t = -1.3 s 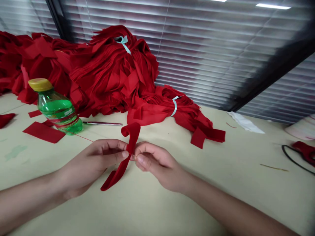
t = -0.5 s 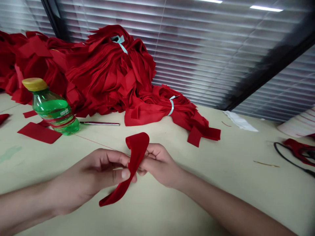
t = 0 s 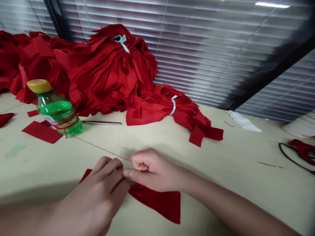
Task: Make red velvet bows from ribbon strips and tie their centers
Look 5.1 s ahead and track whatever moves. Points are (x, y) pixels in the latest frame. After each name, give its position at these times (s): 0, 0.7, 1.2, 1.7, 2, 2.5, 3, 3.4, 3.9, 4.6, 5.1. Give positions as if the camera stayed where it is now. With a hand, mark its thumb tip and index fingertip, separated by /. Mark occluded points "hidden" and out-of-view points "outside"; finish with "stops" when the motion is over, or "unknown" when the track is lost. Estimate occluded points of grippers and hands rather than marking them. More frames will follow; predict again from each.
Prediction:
red velvet ribbon bow: (138, 191) (133, 169) (138, 159) (129, 158) (127, 160) (129, 159) (128, 162) (131, 176) (138, 192) (142, 188) (140, 167)
thin red thread: (104, 149) (93, 144) (100, 141) (99, 136) (99, 140) (97, 143) (101, 141) (124, 131) (114, 145) (111, 150) (96, 146)
left hand: (120, 189)/(129, 195) (121, 176)/(127, 179) (129, 169)/(133, 172) (132, 158)/(131, 156) (132, 160)/(130, 162) (134, 157)/(133, 158) (133, 160)/(132, 157) (135, 176)/(131, 181) (130, 197)/(136, 203) (133, 186)/(142, 196) (135, 168)/(139, 172)
right hand: (126, 174)/(148, 171) (136, 180)/(143, 196) (141, 191)/(144, 206) (142, 181)/(149, 195) (144, 181)/(147, 195) (143, 176)/(145, 192) (158, 148)/(169, 167) (159, 145)/(168, 159) (149, 155)/(162, 168) (147, 172)/(151, 188) (147, 190)/(155, 206)

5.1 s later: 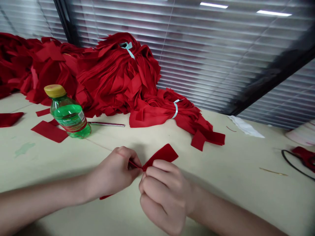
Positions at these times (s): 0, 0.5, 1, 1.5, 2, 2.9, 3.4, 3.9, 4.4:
red velvet ribbon bow: (143, 168) (137, 156) (134, 157) (136, 160) (129, 173) (120, 167) (114, 158) (128, 141) (141, 206)
thin red thread: (102, 146) (102, 141) (102, 141) (105, 140) (122, 147) (123, 148) (126, 167) (126, 167) (121, 145)
left hand: (138, 169)/(142, 173) (141, 155)/(140, 155) (139, 153)/(137, 156) (139, 161)/(136, 165) (124, 178)/(126, 183) (117, 169)/(112, 176) (110, 163)/(113, 157) (128, 143)/(125, 146) (135, 205)/(134, 208)
right hand: (150, 190)/(158, 205) (152, 182)/(156, 196) (151, 167)/(154, 181) (161, 153)/(168, 171) (159, 152)/(167, 169) (155, 153)/(160, 168) (150, 164)/(160, 177) (148, 179)/(162, 187) (156, 158)/(167, 167)

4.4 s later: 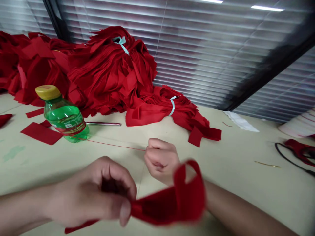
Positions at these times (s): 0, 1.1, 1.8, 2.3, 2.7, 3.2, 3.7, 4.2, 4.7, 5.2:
red velvet ribbon bow: (137, 208) (126, 157) (131, 182) (109, 153) (118, 140) (120, 143) (130, 216) (131, 188) (129, 161) (129, 157)
thin red thread: (117, 146) (114, 153) (124, 137) (125, 156) (126, 167) (128, 162) (117, 149) (114, 154) (106, 164) (105, 167)
left hand: (130, 208)/(130, 211) (129, 154)/(126, 157) (128, 187)/(128, 193) (99, 164)/(105, 159) (115, 148)/(118, 145) (123, 140)/(119, 146) (128, 208)/(127, 207) (121, 190)/(125, 197) (126, 165)/(124, 169) (133, 153)/(130, 157)
right hand: (153, 157)/(164, 166) (155, 187)/(167, 211) (161, 142)/(167, 159) (152, 147)/(170, 165) (143, 179)/(164, 188) (145, 171)/(159, 180) (151, 159)/(166, 168) (147, 172)/(165, 194) (153, 205)/(153, 226) (144, 206)/(148, 227)

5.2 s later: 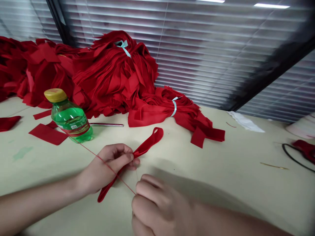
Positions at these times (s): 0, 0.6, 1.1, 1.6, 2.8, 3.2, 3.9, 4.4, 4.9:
red velvet ribbon bow: (132, 157) (126, 156) (124, 156) (122, 154) (124, 154) (126, 158) (129, 153) (132, 152) (126, 148)
metal thread snips: (105, 125) (105, 125) (105, 125) (102, 124) (152, 157) (147, 161) (151, 160) (153, 157) (157, 148)
thin red thread: (108, 167) (109, 163) (94, 169) (83, 178) (92, 162) (94, 166) (95, 174) (100, 171) (96, 168)
left hand: (136, 154)/(133, 157) (132, 149)/(134, 159) (132, 148)/(130, 156) (129, 146)/(123, 154) (130, 146)/(125, 154) (132, 149)/(130, 157) (129, 158)/(128, 160) (133, 157)/(131, 160) (126, 150)/(125, 152)
right hand: (147, 205)/(151, 226) (143, 198)/(150, 213) unknown

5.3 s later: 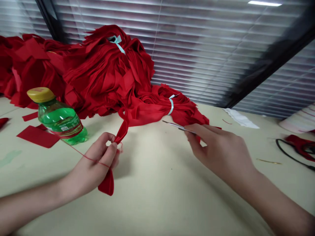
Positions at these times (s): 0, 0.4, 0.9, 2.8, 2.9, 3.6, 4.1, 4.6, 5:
red velvet ribbon bow: (117, 142) (115, 144) (110, 140) (116, 146) (116, 146) (124, 165) (164, 169) (168, 176) (172, 177)
metal thread snips: (181, 127) (129, 143) (141, 149) hidden hidden (123, 147) stops
thin red thread: (86, 157) (82, 164) (83, 159) (92, 152) (92, 152) (98, 158) (127, 160) (121, 164) (119, 163)
left hand: (120, 140)/(118, 147) (118, 142)/(118, 149) (114, 138)/(113, 146) (119, 142)/(121, 149) (119, 142)/(121, 149) (131, 161)/(135, 161) (169, 165)/(167, 170) (175, 171)/(169, 176) (179, 175)/(179, 175)
right hand: (190, 133)/(188, 134) (144, 150)/(132, 148) (155, 156)/(148, 152) (117, 160)/(118, 157) (117, 158)/(118, 158) (139, 140)/(144, 147) (179, 179)/(182, 191) (173, 178)/(174, 188) (177, 178)/(178, 186)

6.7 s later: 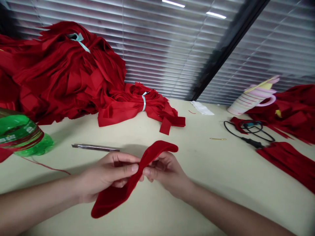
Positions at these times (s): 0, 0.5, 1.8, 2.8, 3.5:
red velvet ribbon bow: (139, 170) (140, 169) (142, 172) (143, 176) (140, 172)
left hand: (140, 167)/(145, 166) (141, 169)/(146, 165) (143, 171)/(149, 159) (143, 175)/(143, 163) (140, 166)/(141, 174)
right hand: (142, 174)/(144, 169) (146, 163)/(147, 165) (144, 169)/(143, 174) (146, 166)/(145, 164) (141, 172)/(144, 172)

